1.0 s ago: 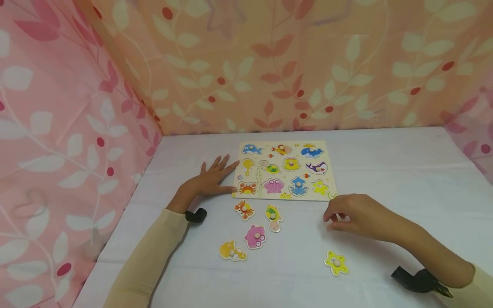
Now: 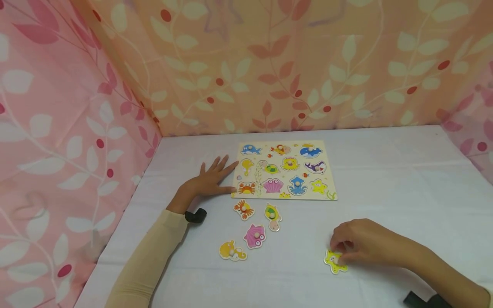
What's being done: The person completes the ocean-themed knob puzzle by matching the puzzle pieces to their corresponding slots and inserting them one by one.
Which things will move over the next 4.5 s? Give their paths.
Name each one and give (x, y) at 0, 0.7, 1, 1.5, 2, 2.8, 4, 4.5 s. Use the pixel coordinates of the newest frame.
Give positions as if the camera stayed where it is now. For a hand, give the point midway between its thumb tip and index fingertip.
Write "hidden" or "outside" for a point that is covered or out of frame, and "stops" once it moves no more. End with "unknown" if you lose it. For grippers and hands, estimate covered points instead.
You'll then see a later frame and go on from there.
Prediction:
yellow starfish puzzle piece: (336, 261) (334, 258) (330, 239) (325, 221) (322, 201) (321, 187) stops
right hand: (336, 261) (336, 262) (330, 243) (326, 224) (322, 204) (321, 189) stops

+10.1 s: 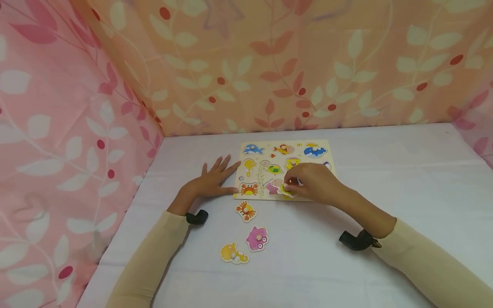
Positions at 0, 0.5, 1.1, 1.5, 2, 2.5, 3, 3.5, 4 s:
green turtle puzzle piece: (283, 188) (282, 177) (275, 169) (271, 168) stops
right hand: (284, 190) (284, 179) (274, 169) (271, 168) (270, 169) (269, 168) (269, 168) (269, 168) (268, 174)

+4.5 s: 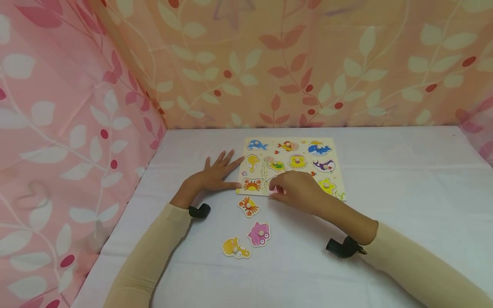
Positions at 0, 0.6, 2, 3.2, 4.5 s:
pink shell puzzle piece: (259, 234) (259, 234) (264, 227) (273, 221) (281, 197)
right hand: (269, 197) (259, 231) (263, 231) (272, 224) (280, 199)

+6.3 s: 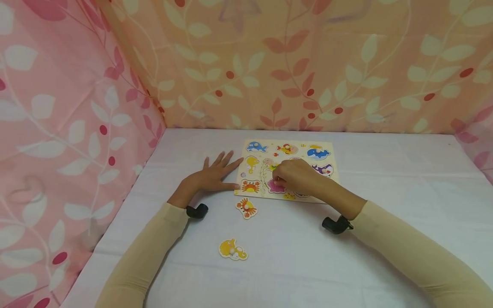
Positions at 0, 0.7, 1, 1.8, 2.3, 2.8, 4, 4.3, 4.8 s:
orange-yellow seahorse puzzle piece: (233, 251) (233, 251) (233, 251) (233, 251) (230, 249) (235, 251) (244, 218) (248, 211) (251, 206)
right hand: (274, 186) (273, 186) (271, 185) (237, 236) (231, 255) (232, 255) (242, 221) (246, 214) (249, 209)

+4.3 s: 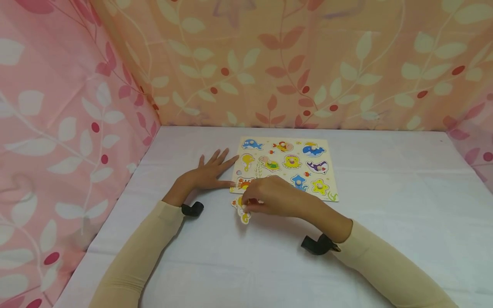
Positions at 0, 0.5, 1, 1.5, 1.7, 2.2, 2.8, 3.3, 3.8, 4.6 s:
orange-yellow seahorse puzzle piece: (244, 209) (247, 204) (252, 190) (258, 170) (258, 166) (248, 161) stops
right hand: (242, 212) (245, 207) (251, 193) (257, 174) (255, 170) (248, 163) (245, 162) (244, 163) (244, 163) (247, 178)

